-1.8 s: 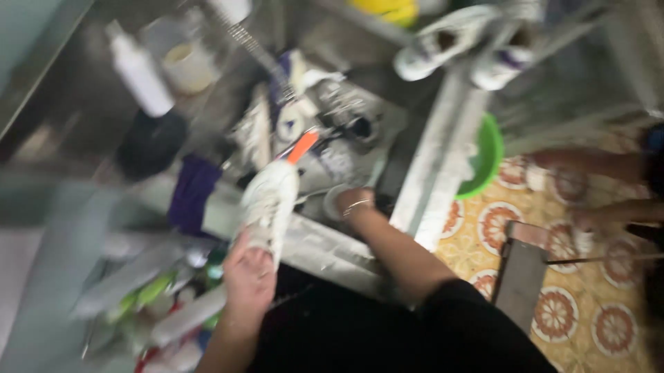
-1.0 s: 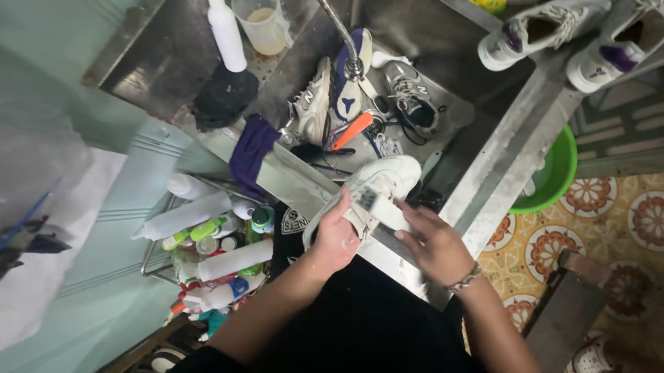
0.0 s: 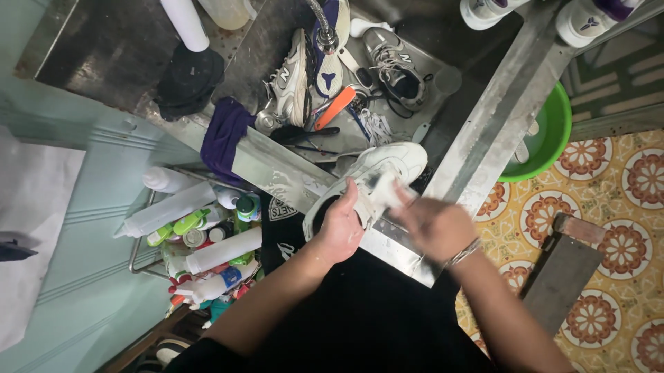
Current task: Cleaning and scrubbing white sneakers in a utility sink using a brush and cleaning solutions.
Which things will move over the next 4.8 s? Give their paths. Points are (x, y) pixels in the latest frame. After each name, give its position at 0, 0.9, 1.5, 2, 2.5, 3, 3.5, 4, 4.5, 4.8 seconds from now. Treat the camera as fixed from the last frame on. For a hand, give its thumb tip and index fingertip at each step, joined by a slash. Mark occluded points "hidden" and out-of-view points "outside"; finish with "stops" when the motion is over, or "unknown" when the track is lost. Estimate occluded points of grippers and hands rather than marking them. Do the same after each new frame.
white scrub brush with blue bristles: (392, 193) (413, 173) (411, 172) (363, 209) (368, 199) (392, 187) (368, 201) (405, 183) (367, 214) (367, 216)
left hand: (349, 179)/(384, 177) (346, 178)/(381, 174) (346, 181)/(378, 174) (339, 174)/(376, 174) (339, 177)/(379, 175) (341, 179)/(378, 179) (335, 173)/(377, 171) (337, 174)/(374, 167) stops
right hand: (392, 219)/(390, 198) (406, 208)/(402, 189) (405, 208)/(404, 191) (384, 226)/(389, 217) (385, 221)/(379, 191) (397, 215)/(391, 186) (393, 221)/(385, 201) (401, 218)/(403, 196) (388, 230)/(388, 198) (391, 229)/(388, 202)

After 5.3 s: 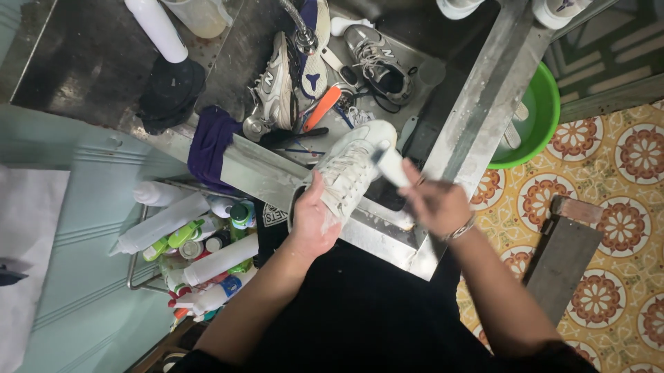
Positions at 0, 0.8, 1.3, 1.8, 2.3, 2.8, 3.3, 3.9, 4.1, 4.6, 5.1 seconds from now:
white lace-up sneaker: (345, 173) (381, 138) (360, 143) (350, 126) (335, 119) (328, 115) (340, 109) (337, 107) (337, 107) (340, 104) (363, 103)
white scrub brush with blue bristles: (392, 168) (425, 147) (409, 149) (404, 169) (422, 230) (403, 164) hidden hidden hidden (388, 157) (380, 168)
left hand: (315, 168)/(351, 159) (355, 228)/(370, 184) (321, 164)/(359, 154) (319, 159)/(337, 143) (297, 146)/(336, 129) (291, 137)/(332, 124) (300, 127)/(338, 120) (301, 125)/(336, 115) (301, 125)/(335, 115) (305, 121)/(337, 115) (326, 119)/(357, 112)
right hand: (398, 196)/(400, 169) (403, 196)/(403, 156) (372, 198)/(387, 159) (365, 205)/(381, 175) (377, 220)/(395, 214) (407, 184)/(413, 160) (373, 167)/(377, 160) (365, 172)/(371, 160) (374, 166)/(377, 159) (393, 166)/(401, 161) (410, 192)/(406, 171)

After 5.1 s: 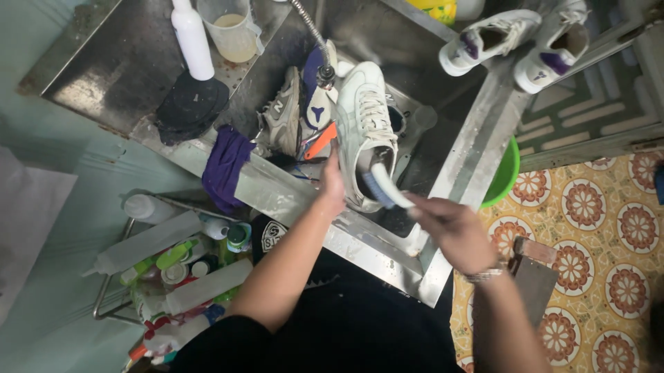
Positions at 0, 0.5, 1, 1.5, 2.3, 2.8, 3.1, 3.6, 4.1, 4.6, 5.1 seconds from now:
white lace-up sneaker: (366, 133) (393, 129) (414, 142) (399, 125) (409, 143) (397, 132) (395, 133) (407, 143) (406, 153) (396, 143) (393, 133)
white scrub brush with blue bristles: (387, 189) (385, 184) (383, 183) (381, 182) (417, 173) (381, 181) (380, 181) (391, 183) (402, 185) (390, 179) (387, 174)
left hand: (332, 142)/(357, 140) (359, 139)/(387, 139) (373, 139)/(397, 143) (364, 134)/(388, 134) (369, 134)/(391, 139) (362, 132)/(385, 135) (361, 136)/(382, 138) (369, 137)/(391, 142) (373, 142)/(390, 154) (367, 136)/(385, 142) (364, 133)/(383, 139)
right hand: (414, 211)/(410, 193) (391, 210)/(394, 184) (419, 181)/(419, 167) (397, 205)/(395, 191) (416, 181)/(412, 178) (391, 200)/(392, 187) (393, 199)/(393, 178) (402, 180)/(399, 178) (402, 185)/(400, 181) (395, 190)/(396, 182) (394, 191)/(398, 168)

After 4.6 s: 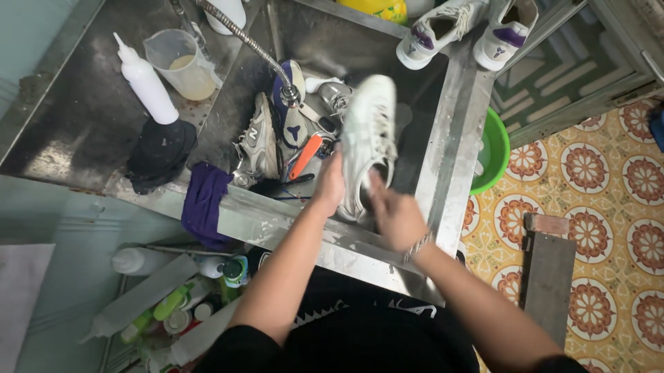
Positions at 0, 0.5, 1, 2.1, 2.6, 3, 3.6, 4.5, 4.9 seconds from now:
white scrub brush with blue bristles: (366, 181) (361, 178) (372, 171) (364, 173) (357, 181) (360, 177) (364, 172) (367, 175) (383, 173)
right hand: (372, 192)/(373, 183) (371, 193)/(370, 170) (375, 180)/(374, 175) (368, 189)/(369, 166) (363, 199)/(362, 180) (371, 178)/(370, 166) (364, 189)/(364, 171) (374, 194)/(374, 176) (385, 187)/(386, 170)

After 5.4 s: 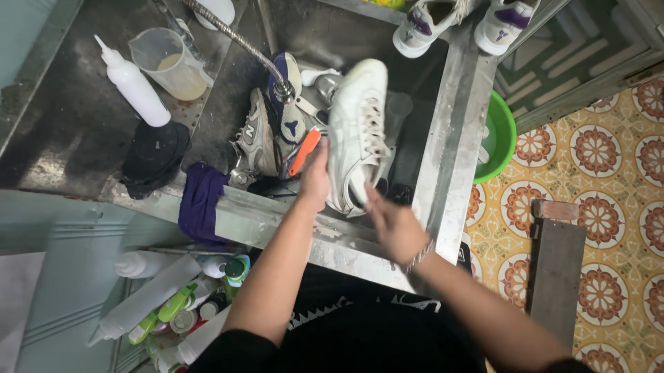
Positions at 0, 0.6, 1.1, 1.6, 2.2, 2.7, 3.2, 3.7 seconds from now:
white lace-up sneaker: (358, 135) (358, 138) (368, 151) (367, 148) (369, 145) (351, 142) (345, 140) (354, 150)
white scrub brush with blue bristles: (359, 186) (358, 189) (375, 179) (367, 178) hidden hidden hidden hidden
left hand: (320, 139)/(338, 140) (325, 143)/(347, 148) (336, 148)/(357, 154) (336, 144)/(357, 150) (336, 144)/(357, 140) (313, 130)/(345, 124) (302, 131)/(333, 119) (315, 132)/(333, 126)
right hand: (367, 206)/(367, 185) (369, 212)/(367, 192) (378, 192)/(376, 178) (375, 194)/(374, 182) (372, 177)/(370, 181) (356, 181)/(356, 179) (361, 185)/(361, 182) (368, 181)/(369, 180)

